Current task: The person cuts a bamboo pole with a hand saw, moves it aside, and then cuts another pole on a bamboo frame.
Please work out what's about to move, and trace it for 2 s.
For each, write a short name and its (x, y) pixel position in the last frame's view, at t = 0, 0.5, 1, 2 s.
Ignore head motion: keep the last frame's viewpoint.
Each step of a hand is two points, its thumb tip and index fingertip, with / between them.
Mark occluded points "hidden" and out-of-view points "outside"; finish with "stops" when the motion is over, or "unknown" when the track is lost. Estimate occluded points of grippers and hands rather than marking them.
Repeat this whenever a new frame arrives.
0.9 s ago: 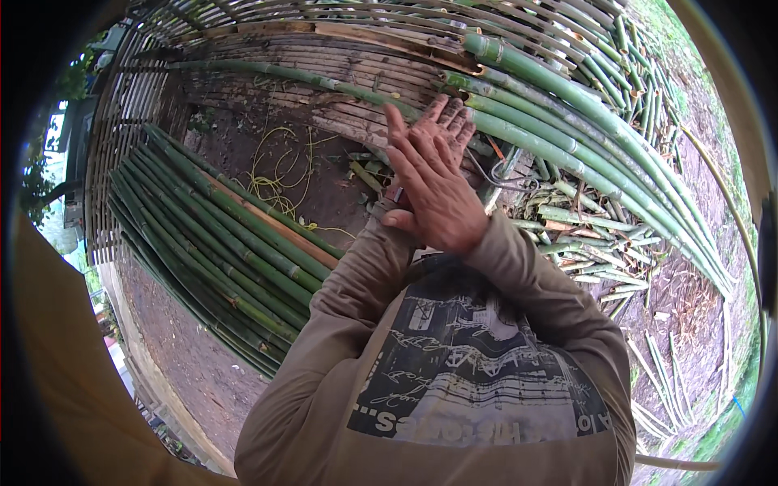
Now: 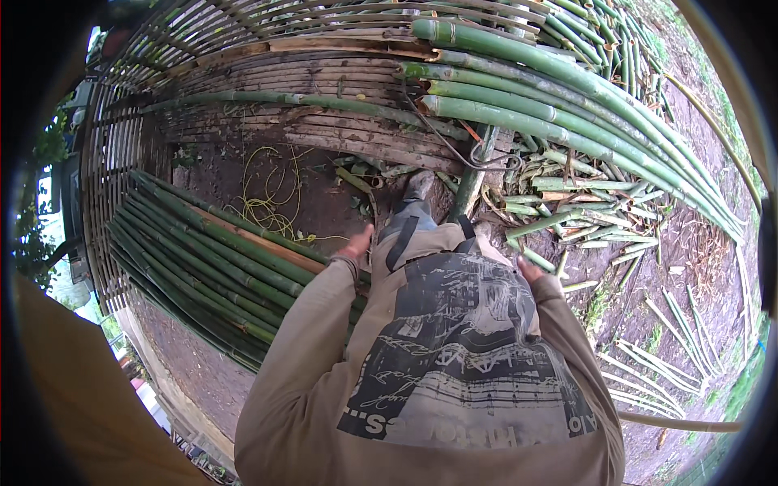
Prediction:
left hand: (349, 236)/(348, 248) (395, 226)/(401, 225) (372, 267)/(378, 283) (362, 253)/(373, 271)
right hand: (494, 260)/(499, 265) (478, 255)/(472, 256) (509, 347)/(511, 338) (501, 304)/(501, 314)

